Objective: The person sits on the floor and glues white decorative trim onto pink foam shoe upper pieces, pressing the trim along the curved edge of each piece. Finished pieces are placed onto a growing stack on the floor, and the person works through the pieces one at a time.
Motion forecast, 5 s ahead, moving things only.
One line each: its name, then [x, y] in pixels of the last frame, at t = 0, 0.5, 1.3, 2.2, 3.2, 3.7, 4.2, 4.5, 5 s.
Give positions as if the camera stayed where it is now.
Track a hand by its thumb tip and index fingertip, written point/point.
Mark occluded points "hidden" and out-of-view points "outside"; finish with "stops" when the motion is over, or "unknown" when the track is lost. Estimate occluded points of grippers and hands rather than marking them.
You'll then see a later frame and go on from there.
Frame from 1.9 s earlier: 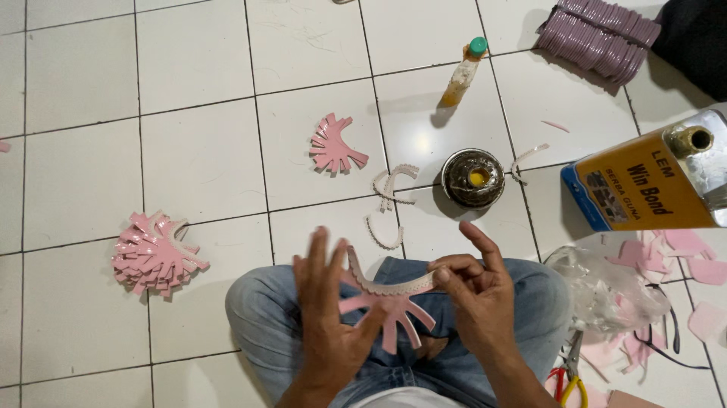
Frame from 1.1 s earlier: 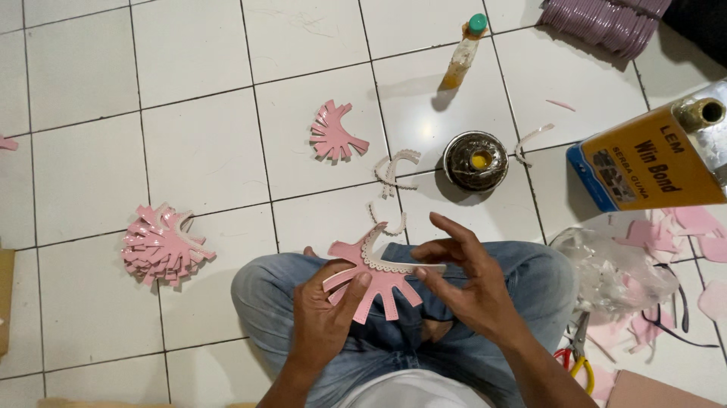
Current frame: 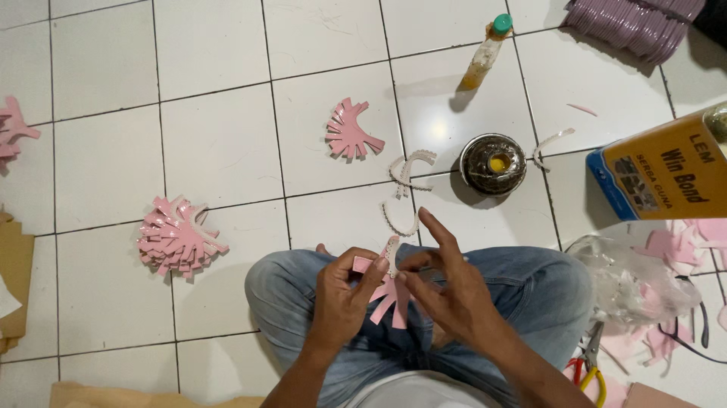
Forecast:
pink foam shoe upper with white trim: [389, 283] [398, 291] [409, 284] [413, 312] [422, 272] [427, 283] [420, 280] [412, 282] [397, 269]
left hand: [383, 261]/[384, 268] [393, 270]/[388, 274] [378, 259]/[385, 262] [393, 289]/[395, 297] [390, 271]/[397, 252] [374, 265]/[399, 266] [389, 269]/[400, 270] [380, 266]/[390, 270] [379, 262]/[373, 239]
right hand: [404, 279]/[425, 211] [403, 264]/[426, 205] [434, 265]/[462, 205] [463, 254]/[477, 205] [448, 249]/[469, 206] [451, 257]/[470, 209] [444, 259]/[471, 212] [451, 247]/[481, 201] [448, 259]/[470, 213]

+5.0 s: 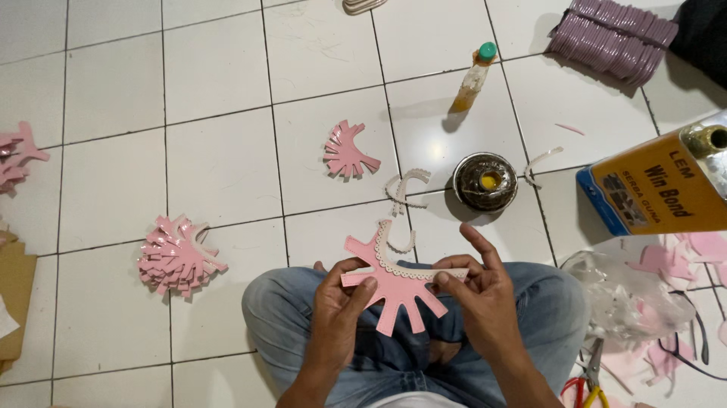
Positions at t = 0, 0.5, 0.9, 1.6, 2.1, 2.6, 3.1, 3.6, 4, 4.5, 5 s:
pink foam shoe upper with white trim: [393, 284] [407, 301] [419, 309] [408, 303] [400, 305] [410, 322] [411, 327] [403, 327] [404, 323] [406, 308] [399, 300]
left hand: [374, 277]/[369, 255] [419, 316]/[383, 242] [421, 328]/[408, 260] [399, 301]/[398, 289] [405, 304]/[401, 293] [403, 304]/[401, 304] [404, 309]/[399, 310] [394, 298]/[394, 297] [396, 295]/[394, 295] [400, 293]/[385, 260] [393, 281]/[382, 251]
right hand: [443, 274]/[464, 229] [435, 299]/[459, 240] [442, 310]/[466, 248] [445, 297]/[488, 250] [420, 308]/[442, 249] [412, 305]/[437, 236] [428, 281]/[453, 224] [419, 304]/[427, 242] [421, 310]/[422, 251] [418, 296]/[438, 239] [419, 306]/[438, 256]

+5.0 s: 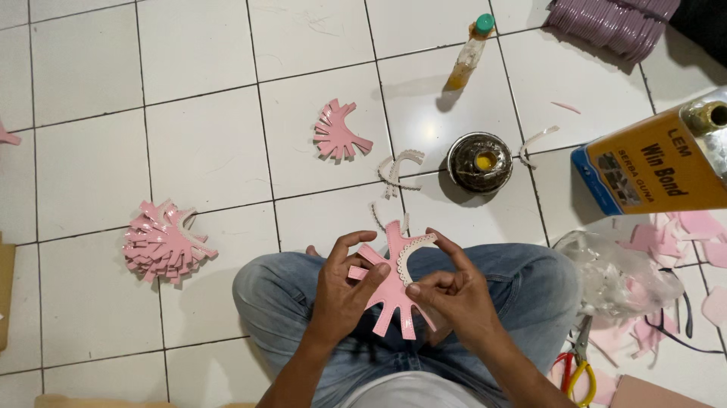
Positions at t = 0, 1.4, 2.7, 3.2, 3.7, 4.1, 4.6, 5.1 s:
pink foam shoe upper with white trim: [393, 283] [415, 280] [422, 292] [413, 279] [409, 302] [402, 306] [391, 285] [398, 298]
left hand: [388, 265]/[376, 235] [373, 281]/[383, 269] [395, 291]/[395, 275] [397, 286]/[406, 272] [395, 295]/[397, 277] [392, 293]/[386, 259] [368, 277]/[365, 253] [392, 309]/[392, 272]
right hand: [414, 289]/[432, 238] [443, 283]/[473, 218] [436, 279]/[478, 216] [403, 299]/[459, 213] [400, 318]/[444, 218] [405, 317]/[439, 225] [412, 344]/[453, 238] [432, 294]/[465, 226]

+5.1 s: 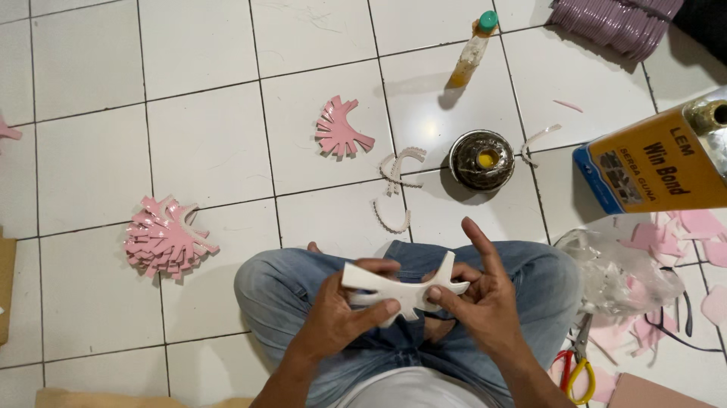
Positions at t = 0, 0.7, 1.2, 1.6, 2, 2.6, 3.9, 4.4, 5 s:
pink foam shoe upper with white trim: [400, 295] [406, 306] [401, 295] [413, 255] [418, 290] [403, 284] [394, 267] [364, 244] [183, 231]
left hand: [394, 305]/[394, 268] [399, 315]/[404, 293] [396, 311]/[391, 264] [384, 278]/[399, 257] [392, 298]/[405, 284] [380, 287]/[391, 282] [351, 255]/[361, 257] [341, 262]/[336, 247] [168, 236]/[155, 237]
right hand: [434, 291]/[466, 223] [429, 295]/[458, 224] [431, 293]/[465, 224] [412, 296]/[421, 268] [448, 268]/[481, 209] [457, 246]/[484, 197] [441, 243]/[451, 207] [394, 225]/[410, 183] [453, 206]/[466, 181]

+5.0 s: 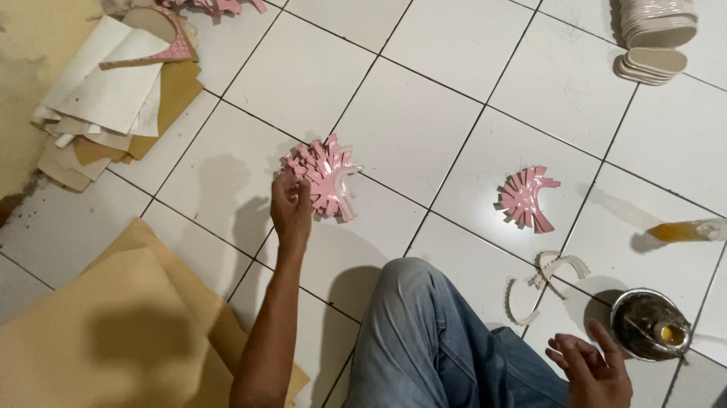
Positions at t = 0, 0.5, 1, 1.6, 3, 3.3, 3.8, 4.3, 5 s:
plain pink foam shoe upper: [525, 198] [525, 198] [525, 198] [525, 198] [525, 198] [510, 222] [471, 327] [445, 340] [471, 351]
left hand: [316, 175]/[301, 166] [369, 251]/[364, 234] [491, 390]/[510, 372] [477, 353]/[476, 349] [454, 261]/[470, 281] [453, 258]/[466, 267] [464, 314]/[472, 294] [444, 325]/[453, 303] [468, 324]/[478, 303]
right hand: [569, 339]/[593, 325] [559, 370]/[590, 346] outside outside/[521, 392] [536, 217]/[555, 186] [524, 256]/[554, 235] [529, 354]/[551, 330] [602, 320]/[638, 310] [602, 334]/[621, 331]

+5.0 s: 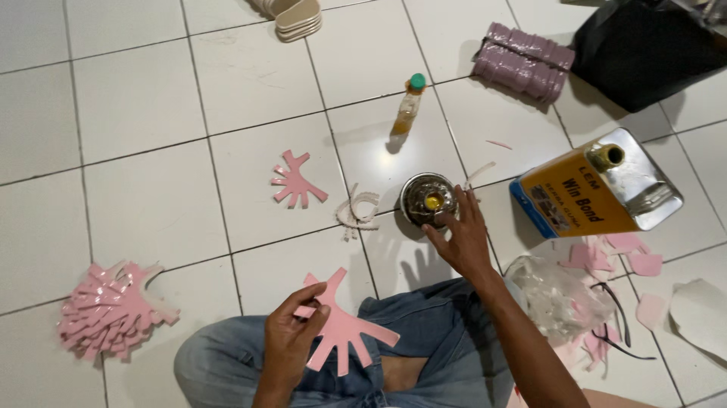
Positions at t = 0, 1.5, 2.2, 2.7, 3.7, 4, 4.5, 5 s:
plain pink foam shoe upper: [341, 324] [360, 334] [360, 341] [362, 347] [324, 340] [334, 329] [351, 321] [361, 332]
left hand: [326, 307]/[324, 283] [348, 314]/[349, 286] [350, 322]/[347, 290] [353, 327]/[351, 294] [307, 335]/[309, 315] [319, 325]/[318, 302] [340, 318]/[332, 285] [352, 327]/[347, 291]
right hand: [419, 224]/[428, 210] [388, 302]/[365, 282] [390, 317]/[365, 295] [393, 310]/[370, 291] [415, 211]/[426, 191] [424, 218]/[434, 196] [417, 279]/[404, 255] [393, 297]/[370, 273]

